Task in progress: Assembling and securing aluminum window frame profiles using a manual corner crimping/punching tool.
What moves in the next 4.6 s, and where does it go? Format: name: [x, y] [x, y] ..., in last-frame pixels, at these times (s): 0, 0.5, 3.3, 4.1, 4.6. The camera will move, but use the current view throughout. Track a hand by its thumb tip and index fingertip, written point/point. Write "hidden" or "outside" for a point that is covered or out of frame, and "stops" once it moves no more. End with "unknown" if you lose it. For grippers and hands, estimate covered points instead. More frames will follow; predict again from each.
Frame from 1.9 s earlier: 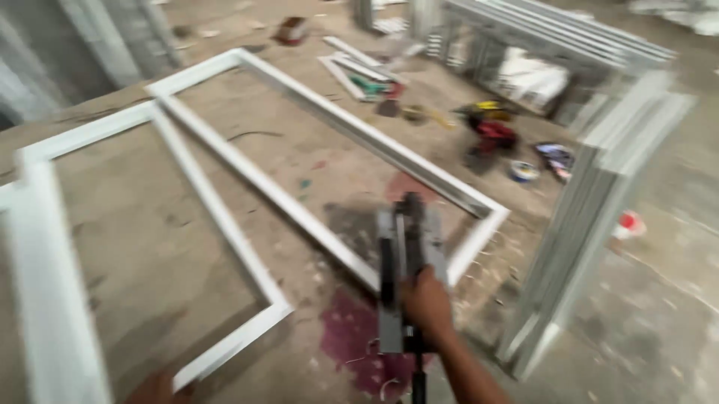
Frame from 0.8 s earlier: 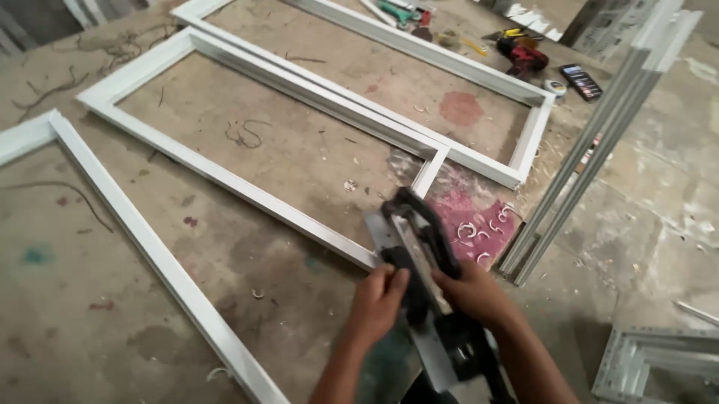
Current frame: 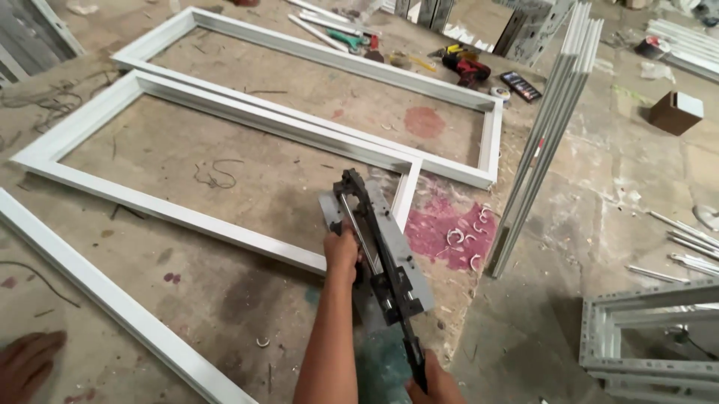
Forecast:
manual corner crimping tool with black lever: [376, 252] [363, 251] [324, 206] [358, 248] [358, 266]
green spline roller: [346, 39] [346, 39] [167, 188] [140, 251] hidden
left hand: [345, 220]/[355, 236] [334, 217]/[339, 235] [314, 224]/[313, 239] [323, 222]/[314, 234] [324, 226]/[331, 238]
right hand: [410, 382]/[423, 353] [435, 357]/[433, 311] [188, 155]/[184, 157] [244, 205]/[233, 191] [431, 301]/[399, 276]

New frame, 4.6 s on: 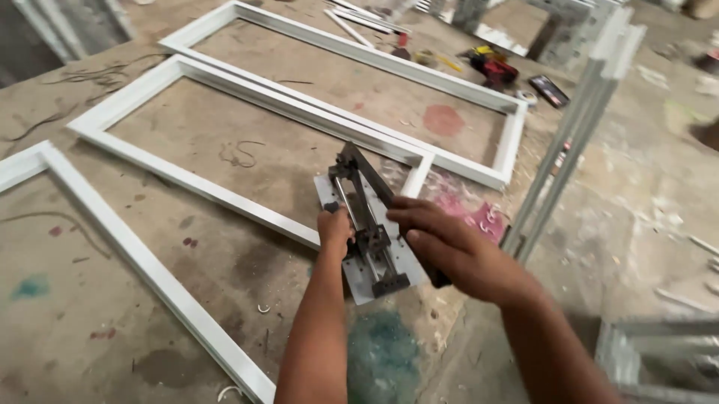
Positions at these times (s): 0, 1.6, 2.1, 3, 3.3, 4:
manual corner crimping tool with black lever: [366, 230] [381, 224] [424, 309] outside outside outside
white window frame: [90, 303] [90, 303] [106, 330] [160, 259] [141, 297] [106, 267]
right hand: [412, 235]/[390, 217] [390, 276]/[412, 253] [428, 285]/[433, 292] [431, 402]/outside [283, 367]/[299, 399] outside

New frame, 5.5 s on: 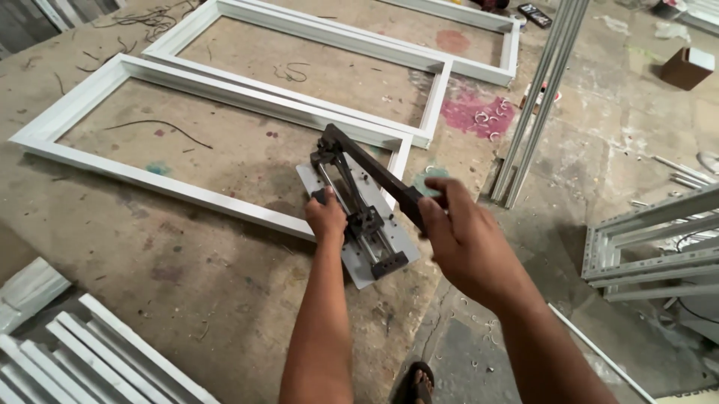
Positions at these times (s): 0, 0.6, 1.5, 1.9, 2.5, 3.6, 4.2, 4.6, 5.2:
manual corner crimping tool with black lever: [355, 213] [357, 216] [361, 218] [362, 209] [335, 230] [461, 177] [460, 165] stops
white window frame: [213, 148] [213, 148] [213, 148] [213, 148] [213, 148] [244, 187] [254, 127] [277, 147] [243, 200]
left hand: [330, 186]/[335, 201] [320, 189]/[329, 201] [327, 183]/[330, 195] [328, 175]/[328, 187] [310, 206]/[321, 218] [317, 293]/[308, 307] [369, 205]/[341, 171] [393, 218]/[358, 214] [356, 282]/[333, 283]
right hand: [425, 199]/[426, 194] [386, 220]/[403, 226] [378, 229]/[409, 253] [395, 277]/[423, 252] [375, 254]/[388, 231] [475, 133]/[480, 145] [375, 234]/[373, 220] [451, 228]/[443, 220] [460, 211]/[461, 206]

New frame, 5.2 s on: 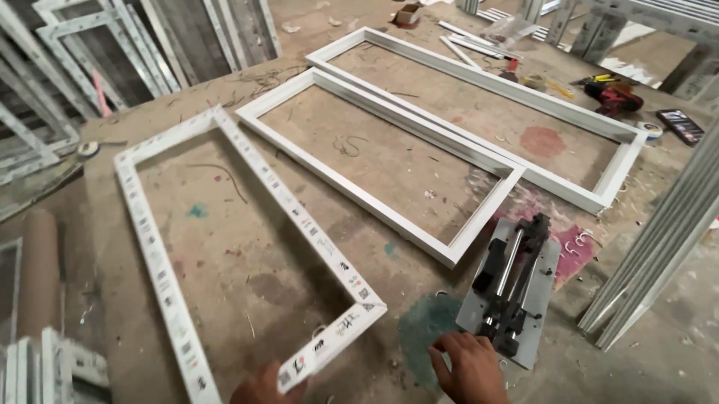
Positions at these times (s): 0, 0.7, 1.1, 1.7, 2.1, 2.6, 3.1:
long white window frame: [477, 112] [477, 112] [477, 112] [477, 112] [477, 112] [497, 113] [525, 105]
white window frame: [376, 157] [387, 153] [406, 117] [424, 150] [357, 174] [343, 182] [329, 182]
white window frame: [236, 258] [237, 243] [243, 219] stops
left hand: [302, 382]/[282, 372] [305, 359]/[268, 340] [402, 324]/[379, 311] [450, 263]/[432, 249] [404, 272]/[391, 254] [385, 284]/[375, 259] [384, 281]/[373, 257]
right hand: [433, 353]/[437, 348] [415, 253]/[430, 231] [454, 137]/[472, 153] [503, 144]/[498, 155] [463, 148]/[470, 144] [543, 156]/[560, 161] [610, 72]/[620, 79]

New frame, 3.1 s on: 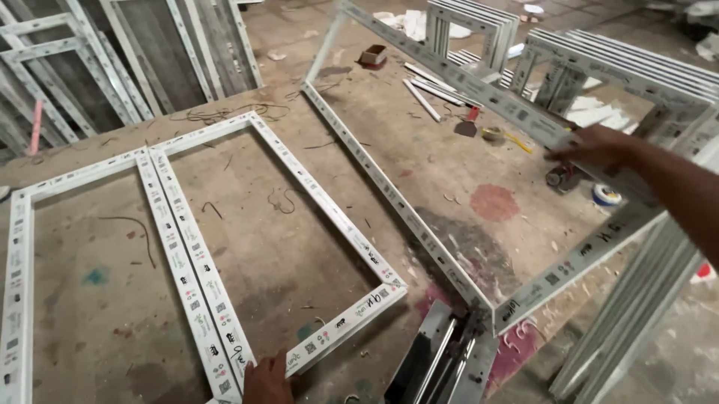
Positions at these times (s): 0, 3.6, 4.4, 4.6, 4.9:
manual corner crimping tool with black lever: [449, 357] [649, 390] [507, 285] [520, 291] [524, 283]
long white window frame: [477, 168] [440, 141] [427, 148] stops
left hand: [291, 381]/[284, 349] [512, 273]/[501, 249] [524, 250]/[522, 261] [526, 241]/[528, 253] [526, 235]/[526, 253]
right hand: [548, 158]/[563, 163] [702, 380]/[694, 386] [557, 312]/[587, 309] [559, 382]/[577, 386] [665, 300]/[680, 281]

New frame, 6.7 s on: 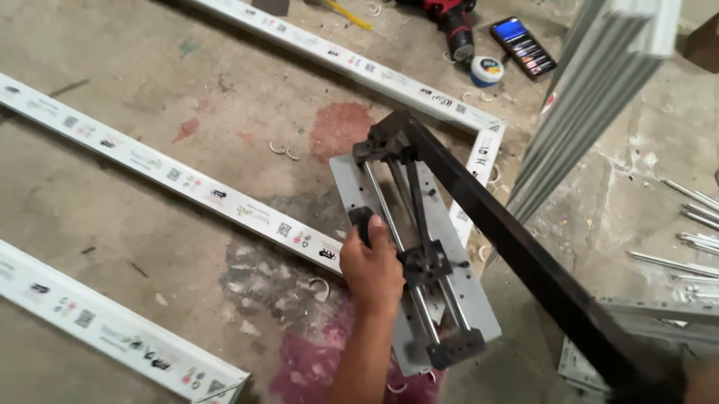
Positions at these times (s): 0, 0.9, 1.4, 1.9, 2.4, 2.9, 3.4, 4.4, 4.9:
manual corner crimping tool with black lever: [413, 252] [407, 273] [409, 300] [421, 332] outside outside outside outside outside
white window frame: [79, 359] [79, 359] [79, 359] outside outside outside stops
left hand: [376, 218]/[385, 234] [368, 228]/[363, 239] [371, 279]/[351, 274] outside outside outside outside outside outside

